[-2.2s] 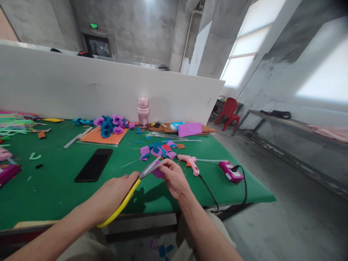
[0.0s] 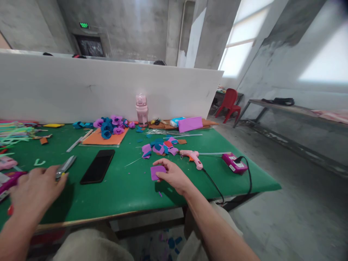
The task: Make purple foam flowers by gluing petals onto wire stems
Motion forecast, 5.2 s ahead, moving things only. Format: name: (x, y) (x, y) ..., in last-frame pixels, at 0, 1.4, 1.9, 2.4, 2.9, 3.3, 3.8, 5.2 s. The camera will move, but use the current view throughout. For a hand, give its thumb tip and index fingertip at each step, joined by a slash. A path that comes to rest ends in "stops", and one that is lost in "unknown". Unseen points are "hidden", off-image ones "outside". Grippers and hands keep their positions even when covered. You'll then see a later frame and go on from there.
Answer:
purple foam petal: (157, 173) (152, 164) (153, 163) (151, 164) (148, 168) (147, 165) (144, 160) (149, 163)
purple foam petal: hidden hidden hidden (160, 165) (158, 169) (156, 168) (156, 171) (150, 164)
left hand: (70, 169)/(65, 171) (153, 164)/(151, 166) (151, 163)/(150, 166) (149, 163)/(149, 166) (145, 168)/(145, 172) (145, 165)/(144, 169) (142, 161)/(141, 164) (148, 162)/(147, 166)
right hand: (156, 175)/(154, 165) (155, 165)/(155, 167) (159, 162)/(157, 162) (164, 161)/(162, 159) (161, 167)/(160, 167) (157, 169)/(158, 170) (158, 174)/(156, 174) (153, 161)/(153, 163)

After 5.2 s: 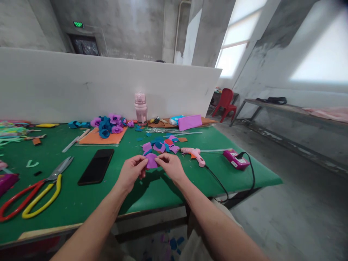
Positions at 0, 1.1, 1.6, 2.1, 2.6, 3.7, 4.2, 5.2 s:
pink hot glue gun: (195, 154) (195, 154) (195, 154) (195, 154) (195, 154) (194, 153) (191, 146) (174, 164)
purple foam petal: (151, 161) (156, 167) (154, 167) (155, 168) (152, 172) (158, 176) stops
purple foam petal: (152, 162) (158, 160) (158, 160) (165, 156) (155, 166) (158, 160) stops
left hand: (150, 160)/(149, 164) (157, 162)/(155, 165) (156, 162)/(152, 166) (152, 164)/(151, 165) (154, 169)/(153, 170) (161, 170)/(157, 171) (160, 172)/(156, 174) (154, 173)/(153, 174)
right hand: (155, 159)/(155, 161) (163, 159)/(161, 163) (161, 158)/(160, 162) (167, 154)/(167, 158) (160, 167)/(156, 170) (193, 153)/(198, 162) (195, 146)/(191, 149) (176, 171)/(178, 177)

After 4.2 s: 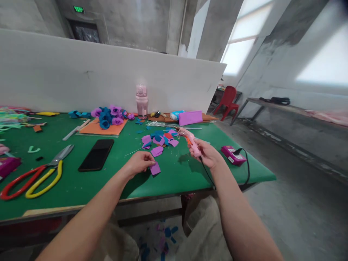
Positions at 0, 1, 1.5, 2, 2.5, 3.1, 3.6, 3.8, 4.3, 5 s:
pink hot glue gun: (190, 139) (171, 155) (168, 159) (167, 159) (167, 160) (166, 159) (167, 159) (168, 158) (169, 158) (171, 157)
right hand: (194, 139)/(190, 142) (174, 161)/(175, 168) (171, 165)/(177, 174) (170, 165)/(176, 173) (170, 165)/(177, 173) (169, 165)/(177, 173) (170, 164)/(177, 173) (171, 164)/(178, 172) (172, 163)/(179, 171) (174, 161)/(178, 169)

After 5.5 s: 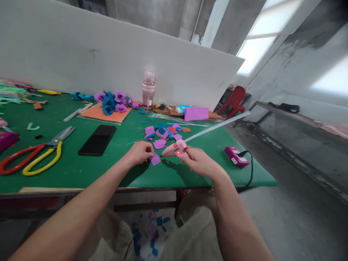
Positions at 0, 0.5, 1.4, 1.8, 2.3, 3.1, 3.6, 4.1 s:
pink hot glue gun: (176, 149) (172, 152) (176, 150) (173, 151) (169, 152) (170, 152) (173, 151) (186, 146)
right hand: (179, 154)/(182, 162) (175, 157)/(181, 166) (179, 154)/(182, 163) (176, 157)/(180, 165) (173, 159)/(177, 166) (174, 158)/(179, 166) (176, 157)/(180, 165) (187, 148)/(184, 152)

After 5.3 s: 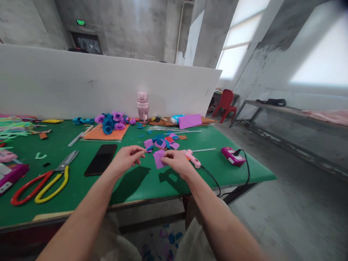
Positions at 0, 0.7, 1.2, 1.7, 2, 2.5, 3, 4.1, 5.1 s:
purple foam petal: (159, 159) (170, 142) (165, 147) (167, 145) (168, 145) (168, 146) (167, 146) (166, 147) (163, 144)
wire stem with blue foam bud: (146, 151) (144, 143) (154, 146) (161, 149) stops
left hand: (145, 153)/(146, 153) (140, 148)/(141, 151) (160, 152)/(157, 152) (166, 157)/(163, 158) stops
right hand: (163, 159)/(162, 161) (171, 141)/(172, 144) (168, 145)/(166, 147) (171, 143)/(167, 146) (171, 143)/(168, 148) (170, 143)/(168, 148) (169, 143)/(168, 149) (170, 143)/(168, 149) (167, 148)/(167, 147)

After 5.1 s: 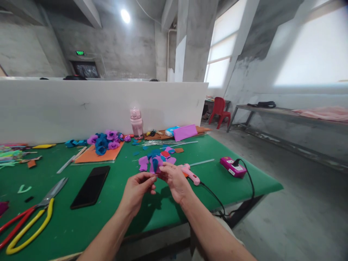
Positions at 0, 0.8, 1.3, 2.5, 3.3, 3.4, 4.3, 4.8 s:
purple foam petal: (156, 165) (154, 165) (154, 163) (151, 166) (151, 168) (150, 168) (146, 165) (146, 165)
wire stem with blue foam bud: (155, 170) (153, 169) (154, 167) (149, 169) (148, 170) (148, 170) (145, 169) (144, 169)
left hand: (157, 178)/(157, 177) (156, 177)/(156, 176) (154, 175)/(154, 174) (149, 173)/(149, 173) (150, 174)/(148, 173) (150, 173)/(148, 174) (148, 172)/(146, 172) (149, 172)/(147, 171)
right hand: (160, 168)/(160, 168) (155, 171)/(156, 167) (153, 172)/(156, 164) (149, 177)/(152, 168) (151, 178)/(152, 169) (150, 178)/(152, 169) (150, 175)/(148, 173) (149, 174)/(150, 171)

